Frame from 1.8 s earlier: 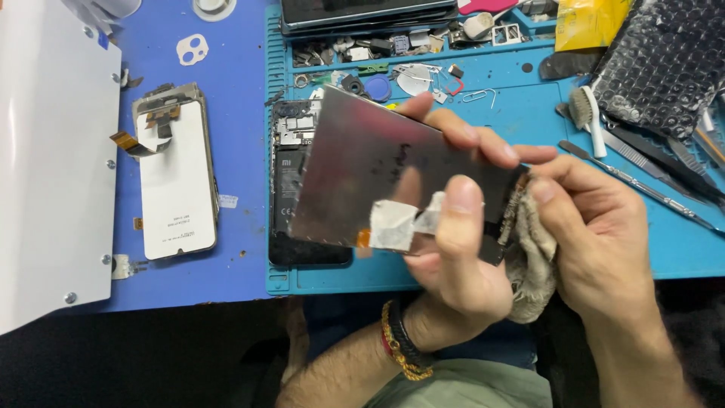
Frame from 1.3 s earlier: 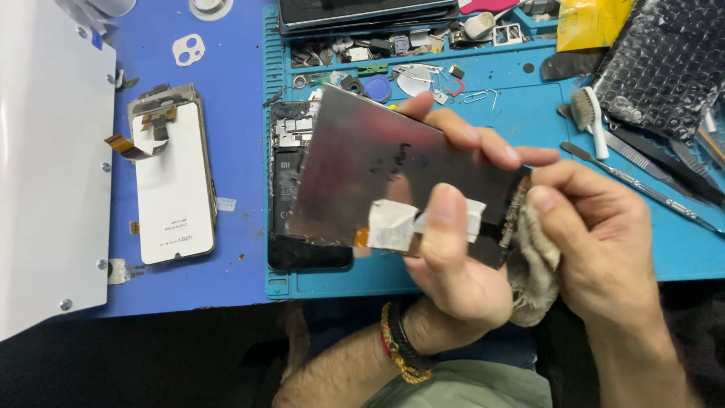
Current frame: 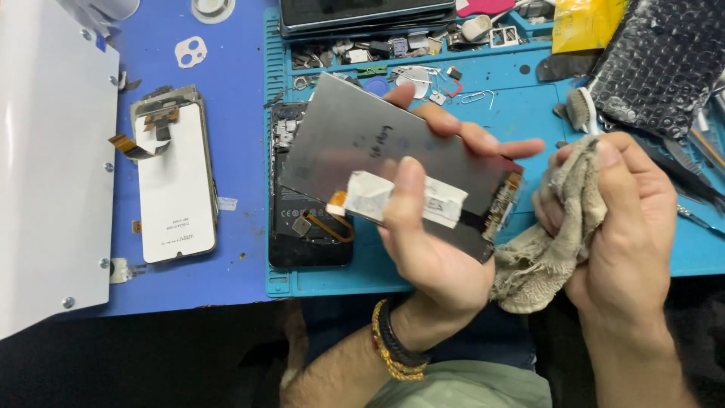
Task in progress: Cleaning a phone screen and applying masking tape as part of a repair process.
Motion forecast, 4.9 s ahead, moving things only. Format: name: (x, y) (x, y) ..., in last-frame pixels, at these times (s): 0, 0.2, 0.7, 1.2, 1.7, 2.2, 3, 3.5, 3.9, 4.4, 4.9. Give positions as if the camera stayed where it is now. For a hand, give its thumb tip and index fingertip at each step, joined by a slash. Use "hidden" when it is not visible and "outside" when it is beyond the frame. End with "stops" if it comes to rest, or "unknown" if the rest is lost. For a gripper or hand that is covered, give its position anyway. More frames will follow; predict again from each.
white-bordered phone screen panel: (401, 170) (396, 158) (445, 128) (385, 126) (393, 144) (448, 161) (472, 225) stops
dirty beige cleaning cloth: (553, 238) (540, 244) (534, 268) (519, 280) (526, 252) (554, 282) (632, 272) (635, 232) (649, 273) (518, 333) (476, 343)
left hand: (414, 167)/(409, 95) (381, 140)/(395, 84) (496, 115)/(492, 119) (378, 118)/(465, 88) (328, 138)/(445, 108) (436, 174)/(419, 102) (471, 244)/(451, 148) (458, 274)/(451, 164) (489, 330)/(492, 290) (491, 332)/(487, 324) outside/(469, 339)
right hand: (600, 145)/(571, 168) (553, 165)/(531, 183) (535, 196)/(546, 211) (517, 244)/(532, 222) (528, 195)/(557, 177) (557, 191)/(553, 192) (565, 192)/(567, 201) (607, 177)/(633, 157) (651, 262)/(667, 241) (549, 305)/(572, 290) (534, 302)/(563, 278)

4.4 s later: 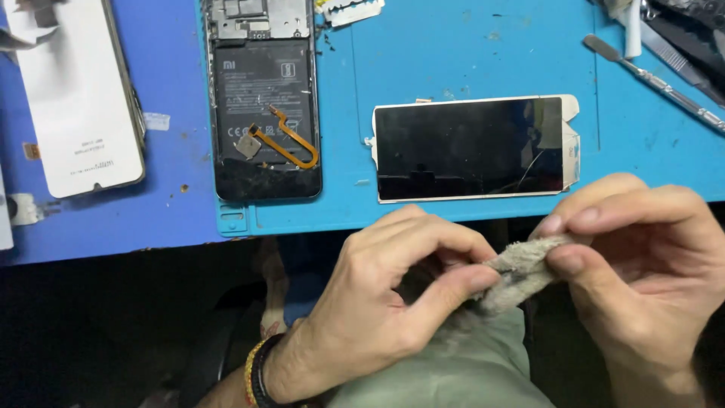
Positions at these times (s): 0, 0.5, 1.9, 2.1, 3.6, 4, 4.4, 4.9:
dirty beige cleaning cloth: (521, 274) (471, 287) (459, 284) (525, 280) hidden hidden hidden (661, 172)
left hand: (493, 274)/(486, 265) (497, 369)/(465, 283) (434, 254)/(434, 223) (474, 278)/(482, 286) unknown
right hand: (557, 241)/(587, 223) (543, 238)/(583, 208) (473, 295)/(471, 311) (560, 282)/(527, 264) unknown

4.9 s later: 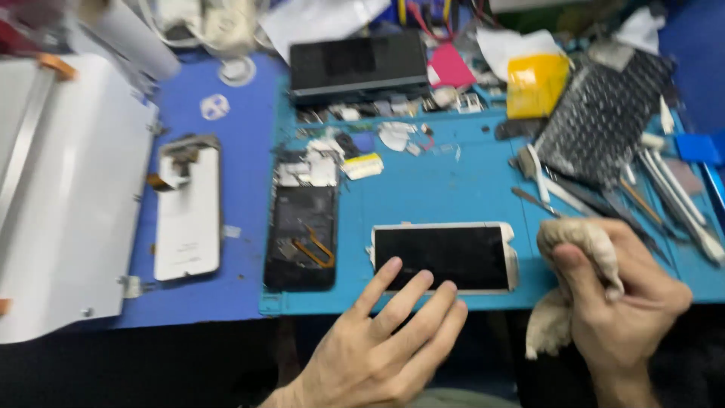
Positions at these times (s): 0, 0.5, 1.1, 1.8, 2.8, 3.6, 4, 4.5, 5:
dirty beige cleaning cloth: (566, 278) (557, 299) (539, 287) (552, 273) (550, 278) (547, 276) (547, 277) (528, 279) (524, 267)
left hand: (452, 343)/(462, 304) (493, 294)/(500, 278) (477, 277)/(485, 278) (485, 278)/(488, 277) (486, 278)/(491, 278) stops
right hand: (565, 239)/(564, 242) (553, 297)/(540, 277) (552, 298)/(513, 266) (543, 283)/(526, 258) (533, 276)/(520, 265) (526, 270)/(521, 264) (531, 272)/(531, 263) (530, 286)/(511, 277) (562, 292)/(496, 258)

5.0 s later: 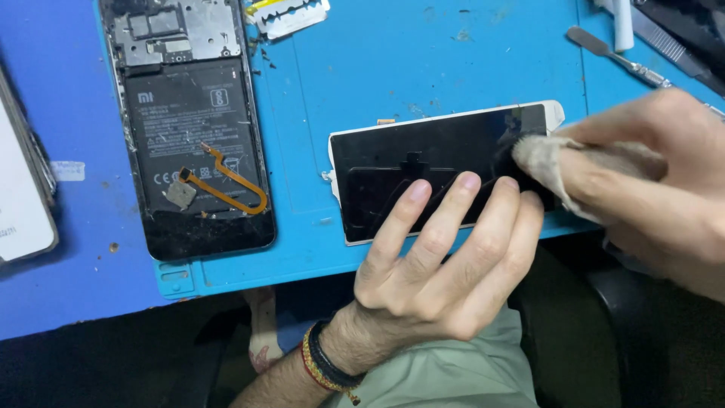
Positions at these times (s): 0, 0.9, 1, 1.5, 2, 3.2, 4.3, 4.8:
dirty beige cleaning cloth: (557, 170) (535, 157) (575, 174) (546, 166) (554, 190) (600, 172) outside hidden
metal spatula pry tool: (657, 80) (657, 80) (657, 80) (657, 80) (657, 80) (657, 80) (659, 92) (631, 166)
right hand: (613, 201)/(515, 161) (609, 173)/(523, 148) (599, 187)/(533, 154) (590, 234)/(534, 174) (568, 208)/(528, 166) (621, 197)/(539, 166) (670, 109)/(688, 85) (695, 95)/(633, 156)

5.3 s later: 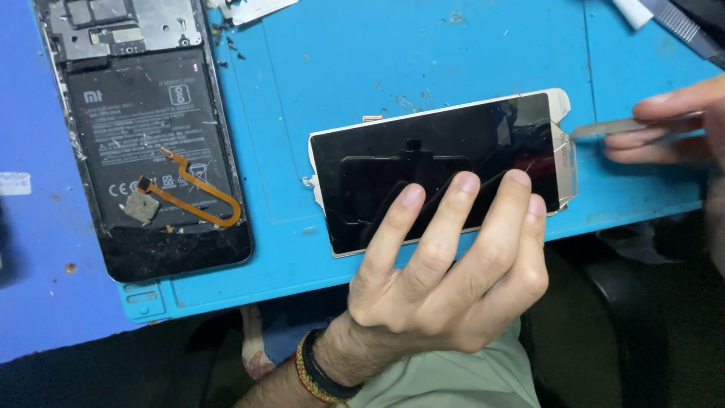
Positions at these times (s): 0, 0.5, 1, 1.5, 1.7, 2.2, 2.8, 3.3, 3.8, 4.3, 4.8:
metal spatula pry tool: (685, 122) (667, 132) (663, 132) (660, 135) (654, 137) (638, 132) (624, 142) (641, 139) (648, 145) (630, 145) (630, 142)
right hand: (685, 77)/(640, 105) (660, 94)/(618, 115) (668, 103)/(624, 123) (670, 101)/(624, 121) (673, 102)/(621, 121) (661, 107)/(605, 120) (660, 110)/(598, 127) (645, 109)/(602, 126) (660, 118)/(603, 124) (662, 119)/(602, 126) (647, 115)/(594, 128)

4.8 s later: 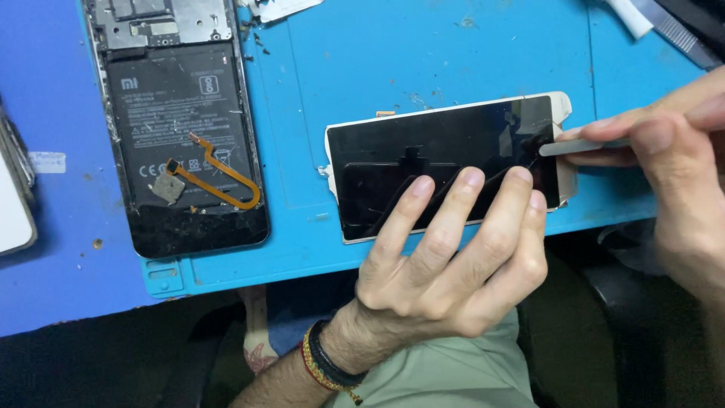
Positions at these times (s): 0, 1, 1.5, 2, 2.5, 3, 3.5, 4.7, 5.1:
metal spatula pry tool: (625, 143) (624, 151) (609, 153) (630, 135) (598, 163) (607, 153) (617, 138) (583, 153) (617, 147)
left hand: (542, 204)/(530, 212) (544, 202)/(534, 209) (544, 203)/(533, 210) (535, 212)/(542, 204) (537, 214)/(541, 206) (539, 210)/(539, 206) (541, 210)/(538, 206) (540, 212)/(539, 207) (523, 209)/(519, 221)
right hand: (644, 118)/(594, 132) (635, 121)/(589, 138) (633, 123)/(584, 142) (641, 114)/(609, 122) (617, 119)/(573, 145) (623, 117)/(597, 135) (612, 116)/(578, 147) (606, 118)/(594, 136) (623, 121)/(577, 144)

